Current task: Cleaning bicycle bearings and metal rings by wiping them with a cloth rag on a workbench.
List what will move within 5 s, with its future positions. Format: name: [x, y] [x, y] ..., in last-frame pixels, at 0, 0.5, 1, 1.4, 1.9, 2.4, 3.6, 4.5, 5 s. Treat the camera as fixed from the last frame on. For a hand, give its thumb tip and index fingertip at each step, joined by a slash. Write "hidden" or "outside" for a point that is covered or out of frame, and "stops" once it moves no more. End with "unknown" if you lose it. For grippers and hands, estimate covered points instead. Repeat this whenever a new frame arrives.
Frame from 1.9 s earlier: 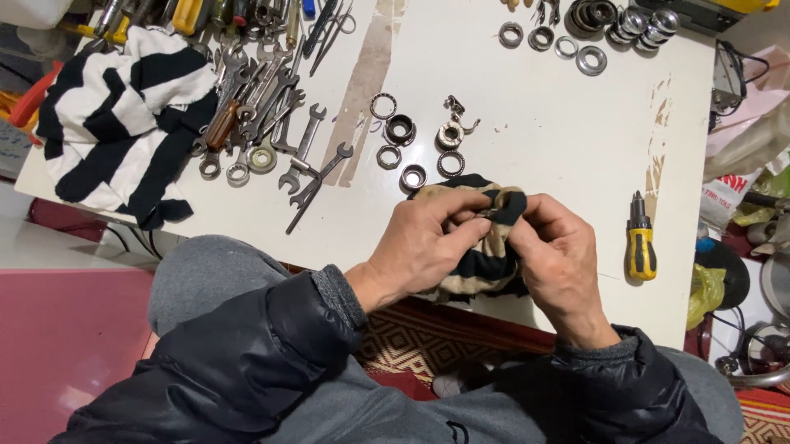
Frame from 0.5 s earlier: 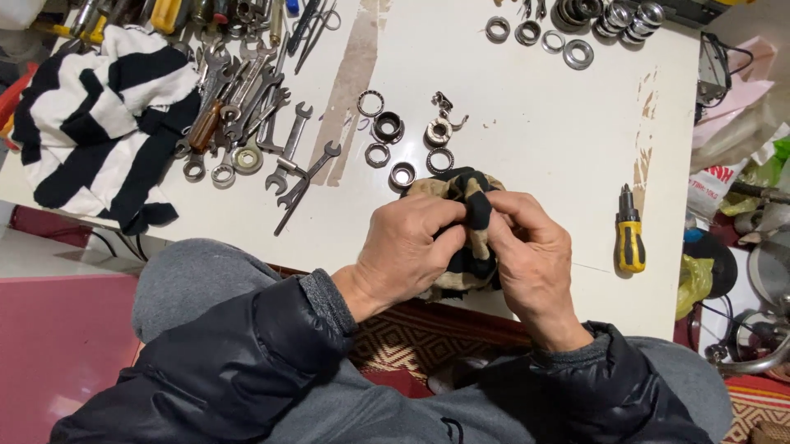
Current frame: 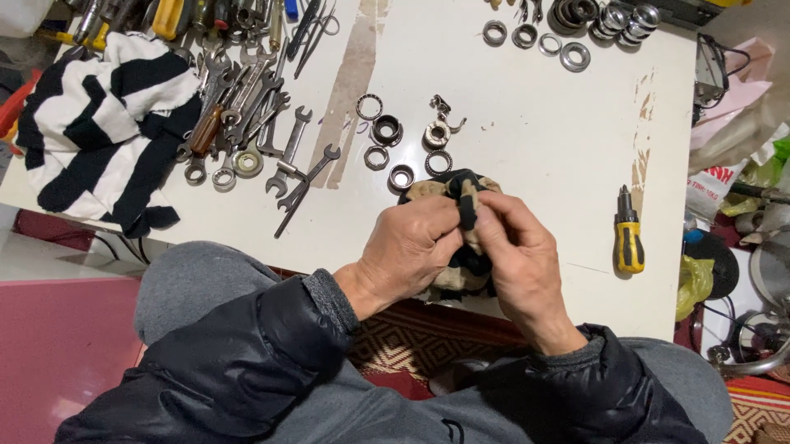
black and beige striped rag: [464, 237] [485, 237] [476, 239] [478, 240] [478, 244] [474, 247] [473, 249] [463, 245] [464, 247]
thin silver bearing ring: hidden [487, 212] [480, 213] [485, 211] [485, 209] [482, 211] [473, 204] [466, 212] [468, 213]
left hand: [471, 225]/[475, 222] [472, 217]/[478, 206] [469, 217]/[475, 207] [472, 218]/[479, 211] [471, 213]/[480, 205] [470, 217]/[479, 211] [471, 218]/[474, 197] [465, 218]/[472, 215] [465, 220]/[473, 219]
right hand: [476, 211]/[468, 202] [518, 199]/[515, 189] [517, 202]/[498, 191] [512, 202]/[499, 193] [513, 211]/[508, 207] [497, 213]/[497, 203] [493, 210]/[496, 201] [471, 220]/[470, 213] [475, 219]/[474, 210]

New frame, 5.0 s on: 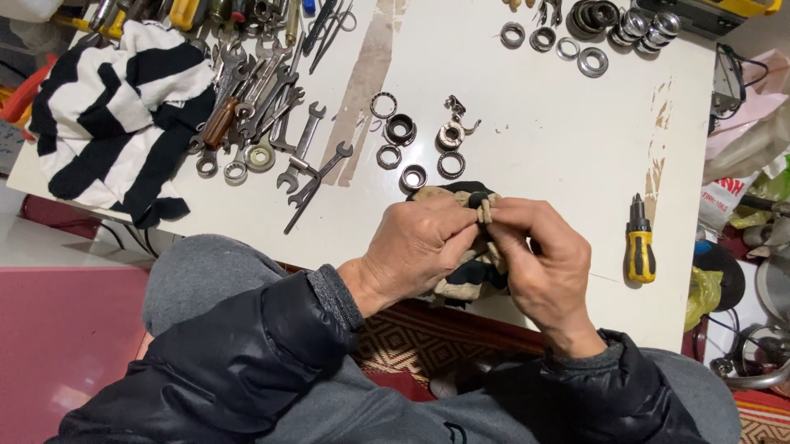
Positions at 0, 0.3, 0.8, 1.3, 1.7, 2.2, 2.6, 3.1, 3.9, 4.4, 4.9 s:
black and beige striped rag: [474, 249] [486, 249] [475, 247] [477, 247] [489, 244] [479, 250] [475, 251] [472, 252] [471, 247] [548, 228] [555, 216]
thin silver bearing ring: [479, 215] [488, 210] [480, 214] [482, 213] [486, 201] [484, 213] [484, 213] [482, 217] [482, 207] [477, 167] [537, 122]
left hand: [476, 222]/[484, 222] [486, 219]/[490, 203] [481, 216]/[490, 210] [479, 216]/[485, 209] [474, 210]/[482, 203] [479, 218]/[488, 215] [479, 221]/[483, 208] [480, 219]/[488, 211] [468, 217]/[470, 206] [466, 179]/[461, 167] [532, 145]/[529, 133]
right hand: [486, 222]/[486, 212] [515, 210]/[516, 201] [495, 219]/[494, 208] [496, 218]/[497, 207] [526, 203]/[530, 199] [499, 219]/[500, 206] [504, 216]/[502, 208] [495, 222]/[491, 213] [507, 217]/[504, 209] [631, 195]/[631, 186] [536, 239]/[544, 207]

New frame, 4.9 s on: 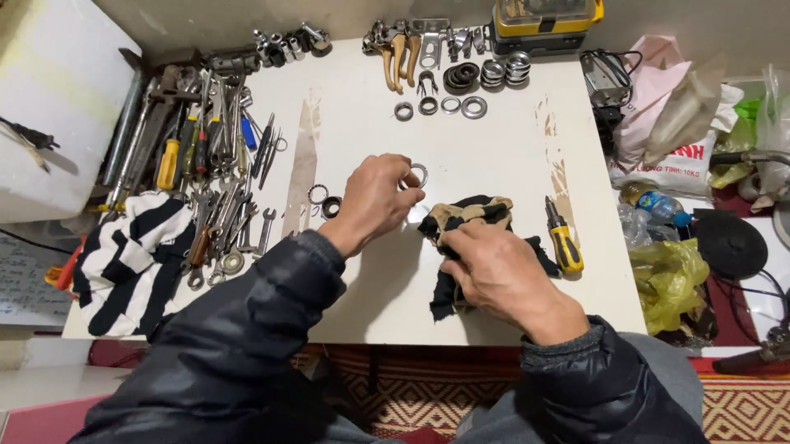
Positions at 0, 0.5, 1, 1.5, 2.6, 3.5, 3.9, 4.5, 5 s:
thin silver bearing ring: [415, 176] [405, 145] [388, 125] [388, 114] stops
wide flat steel ring: [474, 107] [474, 107] [474, 107] [474, 107] [472, 106] [449, 101] [411, 98] [473, 109] [474, 109]
left hand: [421, 194]/[419, 185] [407, 157]/[399, 152] [394, 138]/[382, 135] [388, 127]/[384, 127] [470, 118]/[467, 114] [443, 104]/[440, 105] [411, 101]/[405, 104] [469, 111]/[465, 112] [425, 115]/[409, 93]
right hand: [443, 268]/[444, 239] [446, 267]/[448, 243] [442, 258]/[449, 244] [449, 263]/[455, 250] [447, 262]/[447, 247] [445, 264]/[449, 250] [446, 267]/[449, 256] [446, 269]/[447, 255] [446, 273]/[452, 264]

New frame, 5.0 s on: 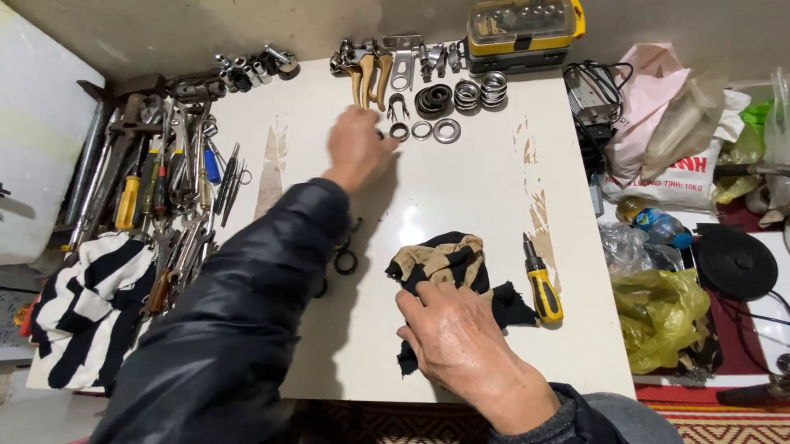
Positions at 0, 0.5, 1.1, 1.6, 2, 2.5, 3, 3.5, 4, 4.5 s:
black and beige striped rag: [444, 271] [444, 271] [444, 271] [444, 271] [444, 271] [444, 271] [444, 271] [411, 303] [415, 301] [396, 311]
thin silver bearing ring: [357, 146] [363, 148] [363, 153] [363, 158] [380, 138] [381, 140] [372, 132] stops
left hand: [395, 142]/[379, 119] [381, 157]/[359, 130] [390, 153]/[369, 142] [368, 171]/[352, 160] [388, 149]/[371, 130] [389, 155]/[375, 129] [323, 161]/[314, 148] [252, 300]/[252, 284] [269, 296]/[271, 291] [260, 297]/[259, 265]
right hand: [407, 327]/[412, 318] [407, 332]/[408, 314] [408, 331]/[411, 315] [407, 334]/[411, 319] [406, 332]/[411, 320] [410, 330]/[411, 313] [421, 335]/[413, 308] [389, 325]/[387, 315] [409, 318]/[401, 309] [383, 372]/[382, 288]

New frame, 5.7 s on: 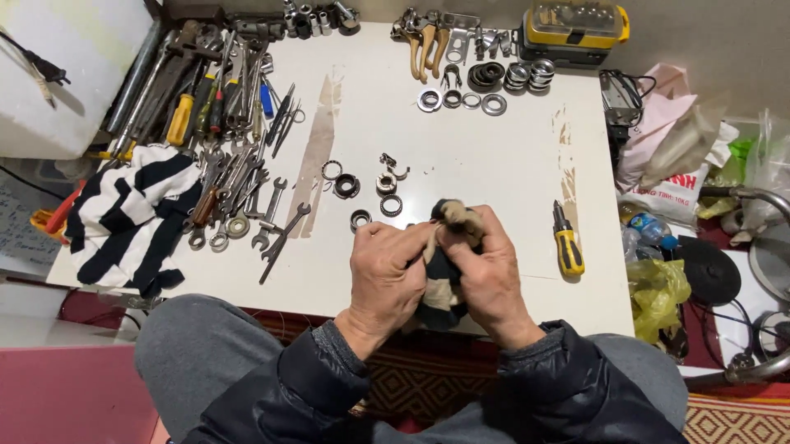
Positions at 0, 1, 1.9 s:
black and beige striped rag: [444, 261] [478, 231] [433, 236]
left hand: [432, 240]/[444, 255] [434, 230]/[431, 212] [404, 202]/[400, 216]
right hand: [444, 229]/[450, 223] [529, 182]/[502, 168] [438, 205]/[423, 197]

